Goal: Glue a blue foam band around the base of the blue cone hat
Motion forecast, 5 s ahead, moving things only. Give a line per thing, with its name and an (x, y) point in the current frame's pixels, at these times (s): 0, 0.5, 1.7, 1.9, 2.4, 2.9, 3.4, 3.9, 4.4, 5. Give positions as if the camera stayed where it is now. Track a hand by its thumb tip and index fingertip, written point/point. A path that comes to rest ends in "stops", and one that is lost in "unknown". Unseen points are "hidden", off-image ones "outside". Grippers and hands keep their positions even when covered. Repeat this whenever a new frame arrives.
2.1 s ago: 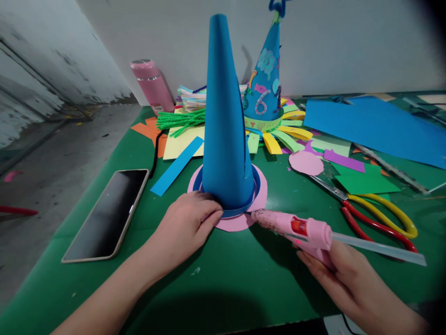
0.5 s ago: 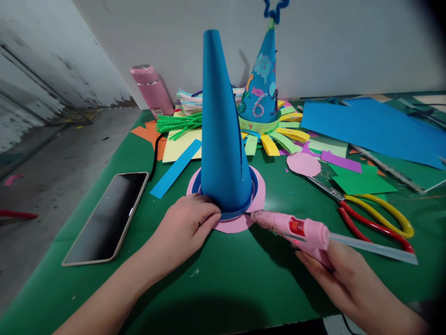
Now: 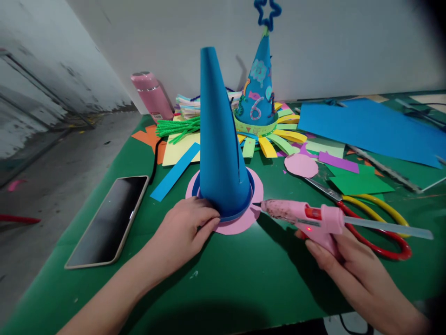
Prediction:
blue cone hat with blue band and pink brim: (222, 161) (221, 164) (226, 175) (226, 176) (230, 169) (229, 164) stops
pink hot glue gun: (311, 220) (327, 218) (348, 239) (338, 242) (297, 251) (295, 249) (286, 254) (274, 260) (267, 262) (271, 261)
left hand: (218, 221)/(221, 225) (232, 220)/(234, 225) (211, 226)/(218, 231) (205, 229)/(216, 226) (223, 229)/(224, 235) stops
right hand: (312, 248)/(301, 235) (323, 245)/(312, 232) (341, 271)/(329, 253) (338, 278)/(324, 254) (306, 285)/(293, 263) (302, 281)/(290, 262) (294, 285)/(290, 287) (288, 283)/(273, 255) stops

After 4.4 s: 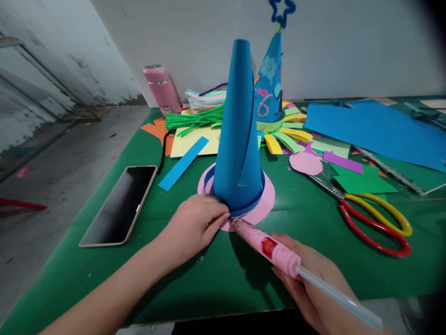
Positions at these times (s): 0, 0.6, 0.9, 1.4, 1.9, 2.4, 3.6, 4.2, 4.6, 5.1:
blue cone hat with blue band and pink brim: (238, 155) (237, 155) (237, 155) (237, 156) (237, 156) (237, 158) (236, 160) (239, 158) (238, 160) (229, 168)
pink hot glue gun: (270, 249) (274, 248) (269, 247) (286, 245) (295, 241) (302, 237) (336, 218) (355, 217) (356, 217) (345, 215)
left hand: (228, 216)/(229, 222) (228, 216)/(229, 222) (229, 216)/(231, 220) (229, 215)/(229, 221) (228, 215)/(229, 222) (228, 217)/(229, 222) (236, 220)/(240, 210) (253, 211)/(255, 205) (248, 215)/(254, 211) (218, 219)/(228, 217)
right hand: (288, 268)/(275, 242) (288, 269)/(276, 241) (285, 269)/(272, 240) (296, 266)/(282, 243) (302, 265)/(288, 244) (311, 262)/(308, 267) (334, 245)/(330, 249) (348, 243)/(335, 234) (348, 246)/(342, 250) (337, 241)/(329, 239)

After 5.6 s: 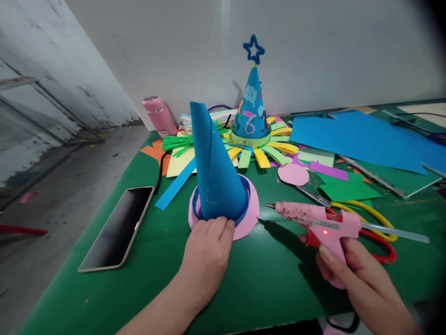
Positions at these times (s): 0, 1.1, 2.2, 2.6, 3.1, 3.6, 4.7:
blue cone hat with blue band and pink brim: (218, 182) (216, 178) (215, 172) (216, 173) (216, 174) (215, 176) (215, 181)
pink hot glue gun: (326, 224) (279, 248) (258, 262) (260, 262) (270, 257) (279, 253) (298, 226)
left hand: (229, 232)/(235, 224) (221, 232)/(225, 234) stops
right hand: (320, 252)/(317, 253) (286, 276)/(275, 257) (275, 283)/(260, 254) (276, 284)/(260, 256) (278, 279)/(266, 259) (287, 277)/(278, 271) (301, 251)/(299, 245)

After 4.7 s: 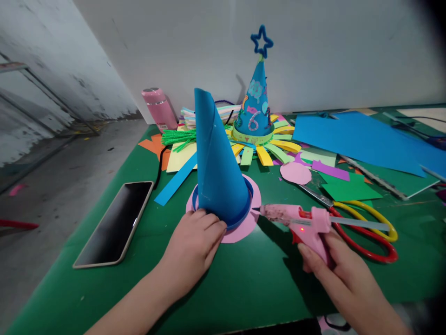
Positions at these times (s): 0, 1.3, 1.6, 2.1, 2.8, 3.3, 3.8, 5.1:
blue cone hat with blue band and pink brim: (218, 177) (219, 178) (218, 179) (220, 181) (216, 182) (213, 180) (220, 194) (226, 188)
pink hot glue gun: (302, 224) (333, 216) (333, 216) (338, 218) (332, 217) (331, 217) (345, 226) (326, 216)
left hand: (222, 232)/(228, 231) (236, 229)/(238, 221) (235, 230)/(239, 221) (232, 229)/(236, 227) (217, 232)/(223, 228) (217, 231)/(225, 230) (196, 243)/(209, 250) (231, 225)/(213, 176)
right hand: (305, 250)/(302, 243) (328, 239)/(326, 224) (329, 239)/(327, 225) (336, 242)/(332, 230) (328, 244)/(327, 229) (327, 242)/(325, 227) (338, 254)/(336, 238) (322, 237)/(320, 225)

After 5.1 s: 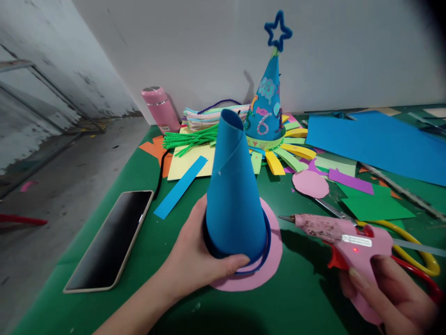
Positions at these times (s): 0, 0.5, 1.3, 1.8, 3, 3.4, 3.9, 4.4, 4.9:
blue cone hat with blue band and pink brim: (235, 207) (237, 202) (239, 204) (241, 199) (242, 188) (239, 185) stops
pink hot glue gun: (354, 244) (361, 252) (370, 291) (325, 312) (334, 312) (324, 313) (297, 316) (282, 317) (282, 311)
left hand: (242, 253)/(221, 193) (250, 253)/(205, 191) (216, 276)/(218, 259) (236, 274)/(237, 268) (238, 271)/(244, 266) (247, 269)/(248, 270) (243, 266)/(244, 272) stops
right hand: (350, 271)/(346, 254) (356, 286)/(350, 266) outside/(353, 305) outside/(326, 329) outside outside/(327, 331) outside/(295, 318) outside/(286, 315) outside/(288, 311)

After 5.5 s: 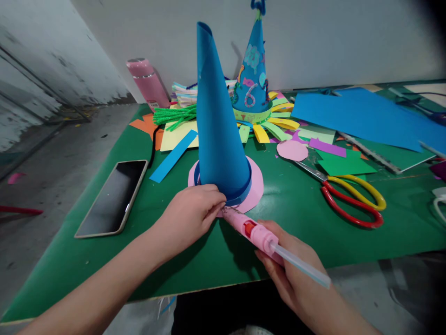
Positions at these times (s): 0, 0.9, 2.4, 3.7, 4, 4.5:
pink hot glue gun: (252, 231) (259, 229) (273, 228) (262, 225) (273, 226) (281, 223)
right hand: (266, 255)/(254, 229) (269, 253)/(258, 229) (278, 247)/(264, 222) (271, 249)/(259, 219) (282, 249)/(269, 223) (288, 246)/(276, 223)

